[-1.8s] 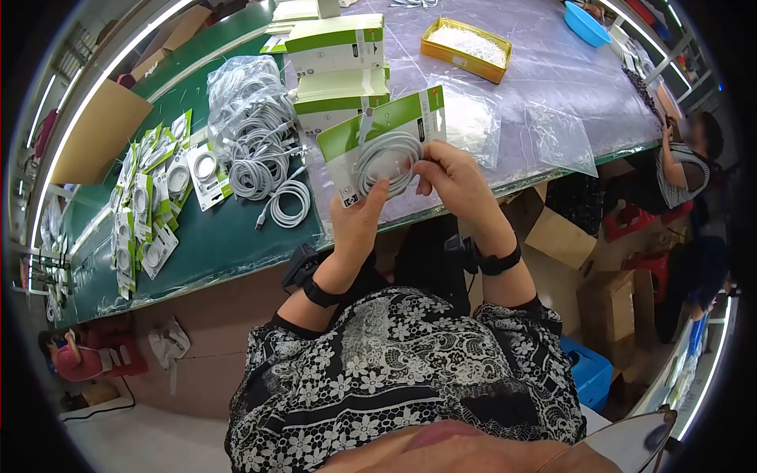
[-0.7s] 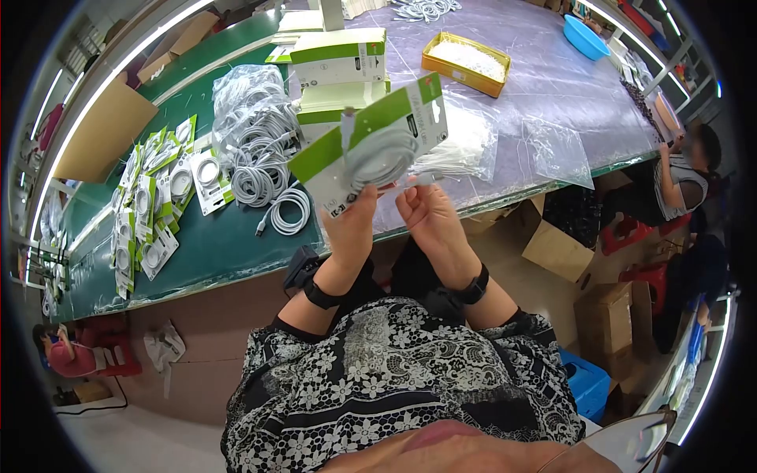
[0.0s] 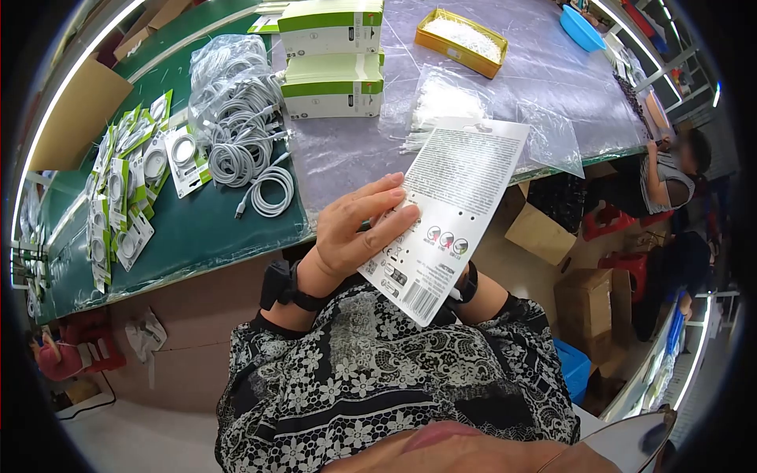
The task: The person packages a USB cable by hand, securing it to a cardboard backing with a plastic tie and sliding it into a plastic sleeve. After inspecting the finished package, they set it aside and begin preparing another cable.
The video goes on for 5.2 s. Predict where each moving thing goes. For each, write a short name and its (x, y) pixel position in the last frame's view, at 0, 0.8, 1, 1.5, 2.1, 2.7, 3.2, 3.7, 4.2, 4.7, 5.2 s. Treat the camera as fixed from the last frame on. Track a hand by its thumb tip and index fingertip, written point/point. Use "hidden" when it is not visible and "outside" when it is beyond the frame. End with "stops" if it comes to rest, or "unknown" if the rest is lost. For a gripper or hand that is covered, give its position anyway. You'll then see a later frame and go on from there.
green and white cardboard backing card: (445, 218) (446, 216) (376, 130) (381, 133) (382, 143) (382, 145) (370, 143) (369, 144) (403, 173) (362, 150) (370, 147)
coiled white USB cable: (456, 282) (455, 297) (394, 187) (378, 150) (385, 138) (379, 146) (377, 144) (378, 145) (428, 150) (381, 152) (387, 154)
left hand: (404, 225)/(415, 208) (411, 219)/(424, 204) (369, 172)/(369, 157) (365, 161)/(373, 159) (374, 168)/(380, 160) (380, 178)/(379, 164) (368, 177)/(369, 164) (368, 178)/(369, 165) (380, 198)/(379, 176) (366, 185)/(367, 175) (355, 183)/(365, 173)
right hand: (425, 207)/(388, 187) (419, 211)/(393, 198) (401, 208)/(392, 205) (388, 192)/(386, 181) (407, 158)/(412, 155) (392, 150)/(396, 148) (395, 164)/(396, 159) (397, 170)/(396, 164) (403, 178)/(401, 168) (378, 164)/(378, 156) (393, 160)/(393, 135)

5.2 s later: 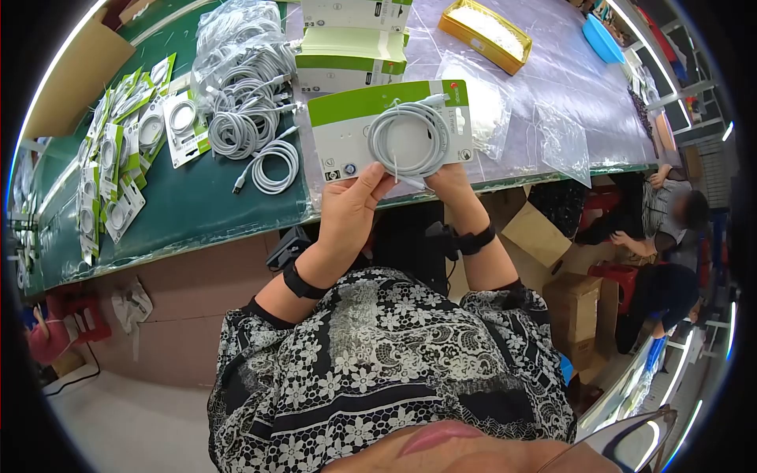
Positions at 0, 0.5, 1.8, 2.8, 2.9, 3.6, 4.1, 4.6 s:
green and white cardboard backing card: (390, 130) (378, 117) (372, 138) (354, 144) (352, 144) (359, 152) (361, 139) (377, 194)
coiled white USB cable: (408, 140) (380, 112) (384, 134) (358, 137) (352, 137) (365, 146) (359, 134) (374, 193)
white plastic zip tie: (395, 169) (382, 144) (376, 163) hidden hidden hidden hidden hidden
left hand: (373, 167)/(384, 157) (364, 155)/(371, 141) (369, 166)/(375, 153) (357, 169)/(361, 154) (353, 168)/(354, 149) (357, 181)/(352, 155) (360, 184)/(358, 156) (340, 183)/(359, 175)
right hand: (411, 146)/(415, 120) (412, 149)/(411, 141) (405, 172)/(396, 159) (397, 174)/(387, 165) (445, 146)/(439, 136) (372, 174)/(371, 156) (416, 136)/(399, 144) (409, 153)/(401, 170)

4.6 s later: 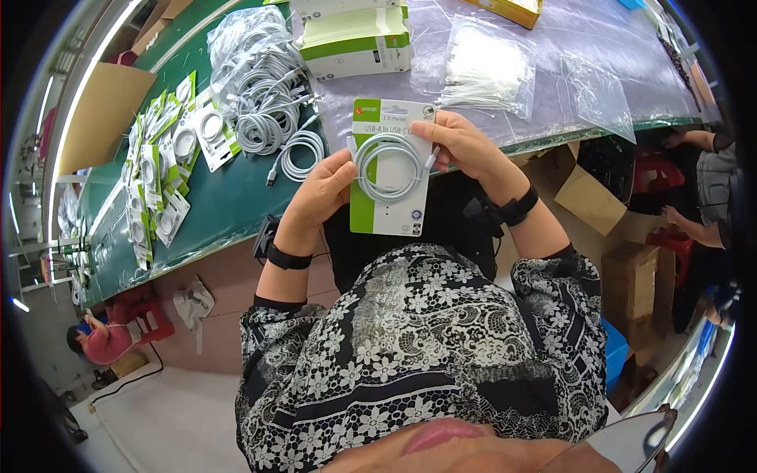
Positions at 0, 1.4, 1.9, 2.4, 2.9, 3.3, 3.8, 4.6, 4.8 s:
green and white cardboard backing card: (392, 168) (378, 132) (388, 150) (391, 160) (394, 163) (405, 167) (416, 181) (424, 172) (408, 143)
coiled white USB cable: (388, 167) (386, 137) (395, 149) (397, 159) (403, 169) (412, 170) (417, 183) (427, 163) (417, 138)
left hand: (352, 162)/(373, 152) (376, 151)/(383, 132) (371, 158)/(393, 142) (377, 172)/(362, 149) (378, 191)/(375, 209) (357, 199)/(351, 214) (344, 212)/(343, 234) (340, 174)/(349, 194) (373, 177)/(391, 183)
right hand: (416, 121)/(413, 140) (402, 170)/(402, 151) (403, 179)/(412, 165) (411, 183)/(413, 175) (419, 198)/(420, 192) (425, 201)/(424, 190) (424, 216)/(422, 199) (427, 199)/(436, 194) (427, 167)/(433, 162)

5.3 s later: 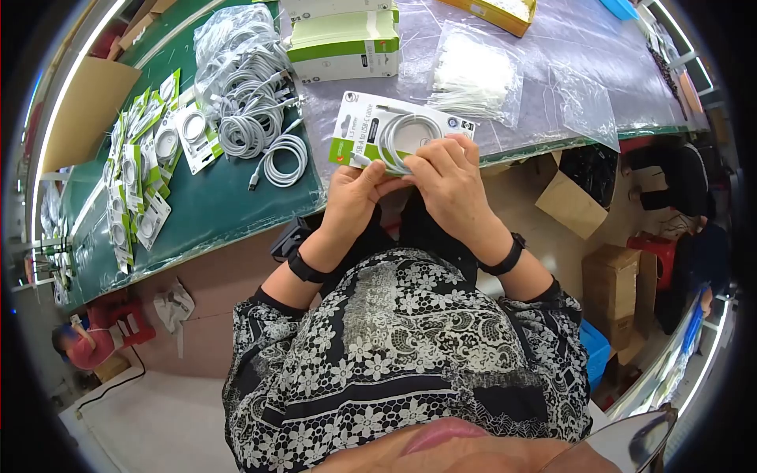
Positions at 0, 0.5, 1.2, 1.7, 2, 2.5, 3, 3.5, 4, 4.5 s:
green and white cardboard backing card: (402, 137) (418, 147) (375, 152) (402, 189) (394, 163) (385, 153) (402, 156) (402, 143) (428, 133) (454, 140)
coiled white USB cable: (410, 142) (430, 150) (395, 171) (416, 223) (417, 185) (413, 151) (428, 153) (430, 137) (447, 133) (477, 141)
left hand: (378, 163)/(392, 152) (388, 202)/(396, 201) (379, 183)/(392, 182) (384, 225)/(403, 233) (374, 216)/(394, 215) (387, 193)/(387, 169) (401, 189)/(400, 174) (402, 169)/(408, 156) (408, 150)/(416, 134) (429, 154)/(436, 138)
right hand: (413, 178)/(414, 162) (428, 177)/(431, 163) (403, 207)/(413, 198) (434, 253)/(446, 258) (441, 222)/(444, 224) (421, 184)/(419, 177) (402, 173)/(426, 164) (413, 157)/(425, 141) (450, 162)/(458, 139) (479, 166)/(520, 122)

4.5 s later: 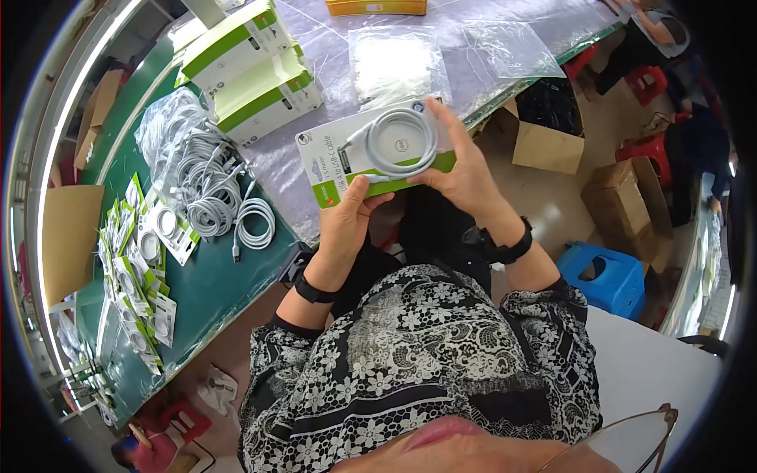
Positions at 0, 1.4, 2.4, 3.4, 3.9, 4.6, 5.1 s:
green and white cardboard backing card: (376, 151) (318, 150) (293, 171) (323, 135) (342, 144) (345, 157) (344, 161)
coiled white USB cable: (400, 142) (316, 173) (303, 198) (334, 142) (360, 142) (356, 155) (358, 153)
left hand: (359, 175)/(362, 156) (309, 198)/(321, 193) (305, 202)/(316, 204) (357, 196)/(342, 171) (345, 178)/(345, 175) (337, 178)/(344, 164) (342, 181)/(342, 163)
right hand: (410, 165)/(432, 103) (349, 176)/(346, 167) (338, 204)/(326, 194) (367, 145)/(356, 152) (373, 163)/(367, 145) (368, 178)/(356, 168) (382, 177)/(374, 173)

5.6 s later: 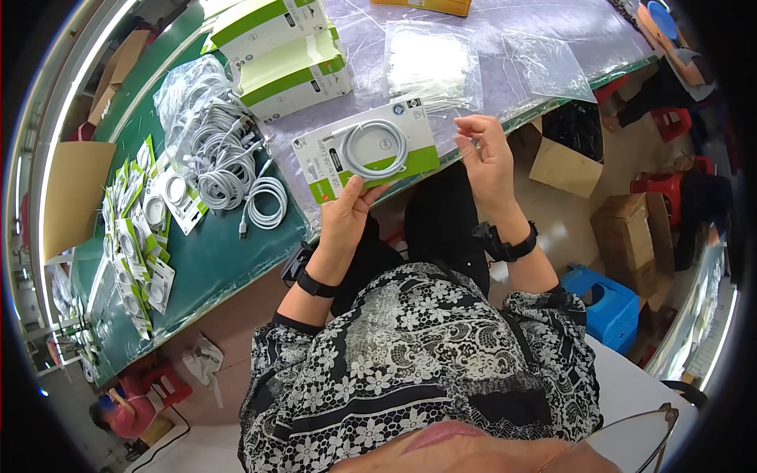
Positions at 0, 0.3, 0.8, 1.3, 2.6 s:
green and white cardboard backing card: (367, 150) (371, 157) (378, 155) (358, 148) (265, 169)
coiled white USB cable: (374, 149) (387, 157) (391, 150) (370, 142) (270, 159)
left hand: (355, 177)/(355, 157) (365, 181)/(364, 159) (375, 174)/(372, 153) (355, 169)/(348, 152) (261, 193)/(247, 174)
right hand: (451, 146)/(459, 122) (399, 178)/(401, 124) (399, 178)/(402, 126) (417, 133)/(427, 95) (402, 63)/(402, 53)

